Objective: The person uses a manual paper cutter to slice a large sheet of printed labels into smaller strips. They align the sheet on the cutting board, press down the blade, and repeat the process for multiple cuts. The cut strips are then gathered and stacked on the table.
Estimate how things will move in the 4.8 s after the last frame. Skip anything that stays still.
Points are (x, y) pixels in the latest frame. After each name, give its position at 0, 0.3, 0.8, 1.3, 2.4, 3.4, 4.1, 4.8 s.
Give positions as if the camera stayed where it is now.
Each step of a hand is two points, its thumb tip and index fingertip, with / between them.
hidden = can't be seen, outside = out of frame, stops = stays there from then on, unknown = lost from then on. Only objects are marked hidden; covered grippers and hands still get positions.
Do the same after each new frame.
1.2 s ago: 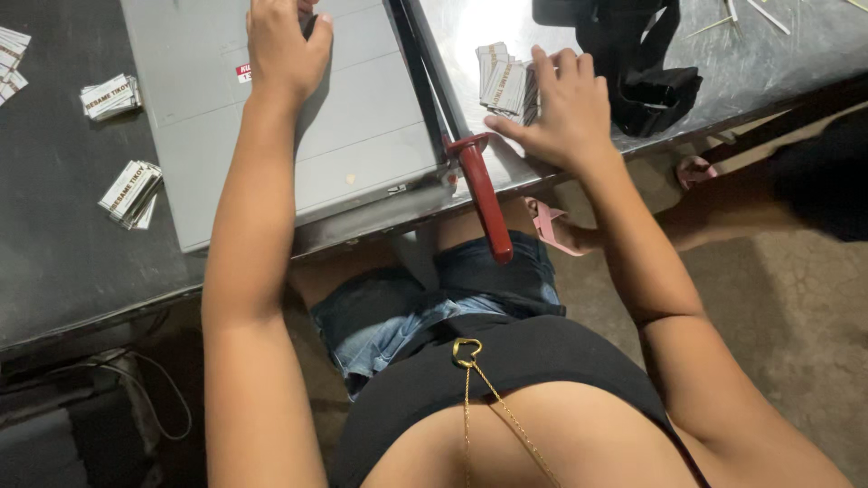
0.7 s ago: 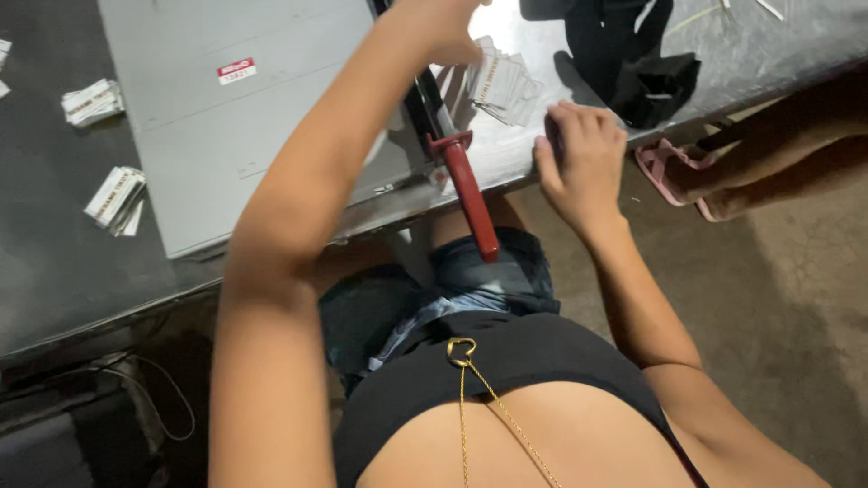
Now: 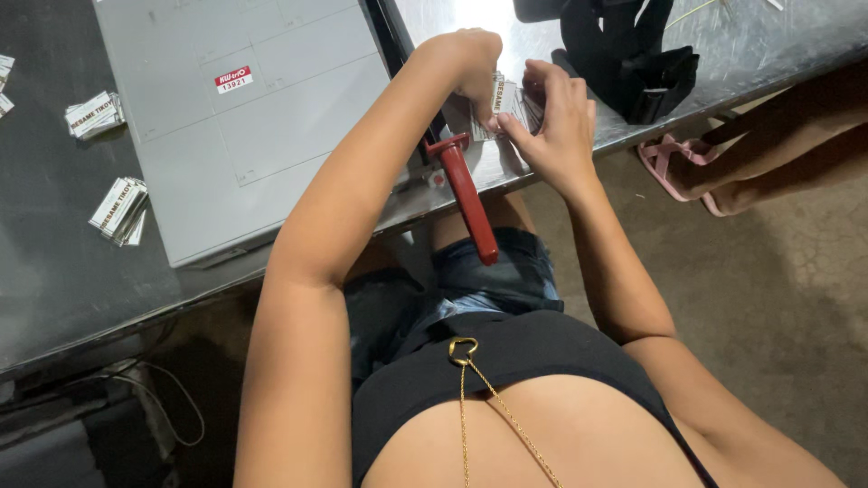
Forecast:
stack of cut printed labels: (505, 102) (503, 97) (332, 3) (312, 22) (300, 27) (315, 35) (353, 54) (225, 106)
left hand: (483, 127)/(474, 79) (485, 125)/(495, 63) outside outside/(285, 6) (276, 33)/(272, 13) (293, 58)/(295, 36) (333, 64)/(342, 48) (217, 123)/(207, 88)
right hand: (503, 119)/(529, 66) (503, 111)/(519, 83) (380, 7)/outside (327, 28)/(303, 4) (296, 4)/(299, 13) unknown

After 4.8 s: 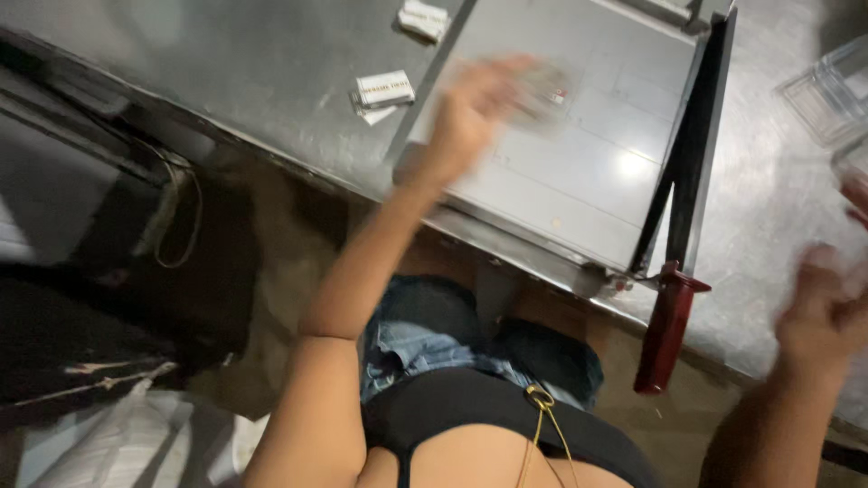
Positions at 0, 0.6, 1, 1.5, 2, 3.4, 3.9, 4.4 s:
stack of cut printed labels: (538, 91) (390, 69) (386, 56) (389, 85) (383, 83) (379, 96) (379, 97) hidden
left hand: (516, 93)/(533, 68) (381, 58)/(379, 49) (378, 54)/(378, 39) (400, 110)/(396, 44) (389, 117)/(412, 66) (370, 129)/(402, 84) (357, 131)/(399, 87) (355, 130)/(396, 83)
right hand: (780, 235)/(809, 198) (738, 285)/(740, 278) (735, 283)/(734, 277) (719, 277)/(721, 271) (699, 281)/(706, 276) (691, 282)/(697, 278) stops

